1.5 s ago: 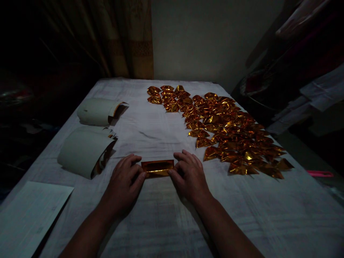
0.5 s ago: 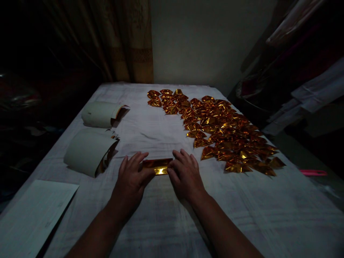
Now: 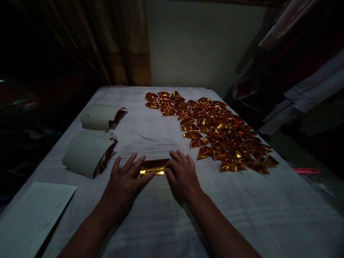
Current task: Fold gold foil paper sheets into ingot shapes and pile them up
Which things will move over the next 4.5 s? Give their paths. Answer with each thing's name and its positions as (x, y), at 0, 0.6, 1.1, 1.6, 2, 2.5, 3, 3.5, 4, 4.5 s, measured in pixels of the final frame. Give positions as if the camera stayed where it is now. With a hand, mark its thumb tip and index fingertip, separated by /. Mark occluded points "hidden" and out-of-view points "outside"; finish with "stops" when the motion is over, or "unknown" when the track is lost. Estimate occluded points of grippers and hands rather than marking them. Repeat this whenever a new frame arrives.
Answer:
gold foil paper sheet: (155, 168) (151, 167) (155, 167) (157, 166) (155, 167) (154, 167) (155, 168) (155, 171) (154, 178) (164, 183)
left hand: (137, 179)/(154, 173) (130, 179)/(146, 173) (135, 183)/(146, 172) (156, 186)/(161, 171) (139, 187)/(145, 173) (143, 173)/(140, 173) (142, 172)/(142, 162) (142, 171)/(140, 172) (140, 168)/(137, 154) (138, 167)/(138, 156)
right hand: (167, 168)/(165, 169) (157, 175)/(153, 165) (160, 186)/(163, 167) (163, 185)/(166, 167) (162, 185)/(166, 166) (167, 181)/(167, 167) (170, 171)/(167, 160) (169, 173)/(167, 166) (169, 174)/(165, 174) (176, 168)/(170, 163)

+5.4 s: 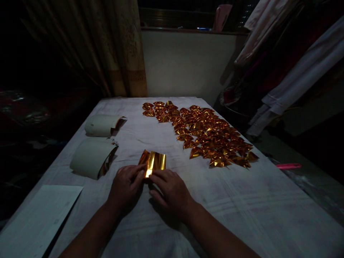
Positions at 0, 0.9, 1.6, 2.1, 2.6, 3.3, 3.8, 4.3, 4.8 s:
left hand: (142, 171)/(146, 166) (142, 177)/(150, 166) (153, 181)/(153, 184) (147, 175)/(146, 170) (147, 172)/(146, 168) (161, 195)/(165, 177) (147, 187)/(151, 179) (143, 189)/(149, 181) (142, 183)/(142, 183)
right hand: (152, 190)/(147, 177) (160, 180)/(155, 179) (167, 180)/(165, 179) (168, 173)/(171, 177) (167, 171)/(170, 175) (169, 171)/(169, 169) (170, 171)/(168, 169) (152, 196)/(155, 173) (166, 179)/(164, 169)

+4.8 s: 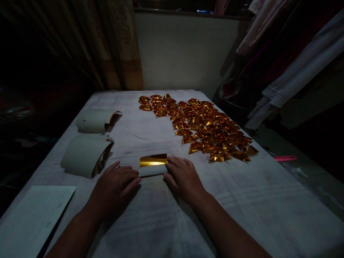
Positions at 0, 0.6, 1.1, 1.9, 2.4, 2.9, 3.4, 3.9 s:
gold foil paper sheet: (153, 165) (154, 163) (153, 149) (154, 146) (155, 148) (153, 153) (152, 151) (155, 149)
left hand: (139, 181)/(140, 180) (144, 171)/(143, 166) (142, 159)/(141, 160) (149, 152)/(152, 147) (151, 162)/(150, 150) (150, 165)/(152, 153) (144, 153)/(145, 156) (152, 161)/(158, 150)
right hand: (165, 176)/(163, 166) (166, 171)/(165, 160) (164, 153)/(161, 151) (160, 137)/(160, 132) (170, 148)/(161, 139) (163, 159)/(156, 153) (161, 151)/(159, 153) (161, 150)/(161, 152)

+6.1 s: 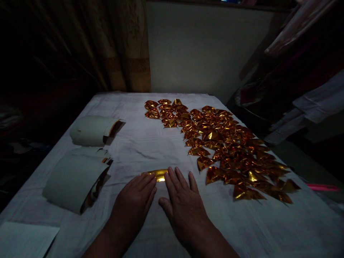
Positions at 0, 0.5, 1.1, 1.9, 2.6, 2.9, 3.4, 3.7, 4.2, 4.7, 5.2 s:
left hand: (153, 189)/(158, 179) (160, 198)/(166, 179) (139, 201)/(149, 184) (144, 186)/(149, 180) (141, 195)/(151, 185) (134, 196)/(143, 189) (149, 185)/(152, 181) (150, 185)/(153, 184) (152, 185)/(155, 180) (157, 190)/(157, 190) (155, 185)/(154, 189)
right hand: (158, 198)/(161, 175) (161, 196)/(164, 173) (160, 194)/(165, 172) (163, 189)/(169, 170) (161, 191)/(160, 175) (164, 188)/(162, 175) (166, 187)/(163, 174) (165, 187)/(160, 179) (166, 187)/(161, 178) (163, 187)/(161, 191) (166, 184)/(165, 190)

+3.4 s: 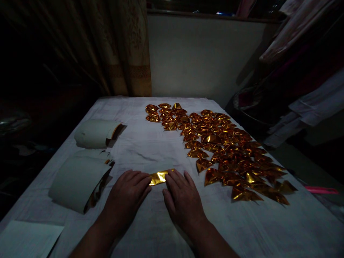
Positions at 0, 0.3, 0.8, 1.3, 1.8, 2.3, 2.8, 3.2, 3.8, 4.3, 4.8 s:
gold foil paper sheet: (159, 176) (160, 175) (161, 174) (166, 177) stops
left hand: (150, 185)/(153, 181) (151, 186)/(154, 185) (153, 185)/(156, 181) (157, 191)/(157, 191) (155, 186)/(155, 190) (156, 184)/(153, 189) (155, 184)/(153, 189) (155, 184)/(152, 189) (155, 184)/(153, 187) (157, 184)/(154, 184) (152, 184)/(153, 183)
right hand: (167, 188)/(163, 175) (165, 188)/(160, 180) (166, 188)/(162, 179) (163, 188)/(161, 191) (166, 185)/(165, 190) (166, 183)/(166, 186) stops

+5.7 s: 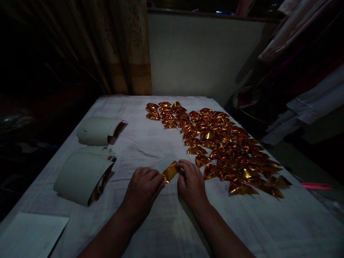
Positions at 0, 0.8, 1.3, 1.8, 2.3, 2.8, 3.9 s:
left hand: (163, 183)/(164, 182) (160, 180)/(160, 179) (158, 179)/(165, 174) (160, 184)/(168, 177) (161, 185)/(170, 175) (161, 186)/(170, 177) (161, 189)/(168, 182)
right hand: (183, 175)/(175, 167) (180, 179)/(171, 168) (169, 177)/(167, 176) (172, 179)/(169, 179) (171, 174)/(174, 178) (171, 174)/(174, 177) (174, 173)/(173, 174)

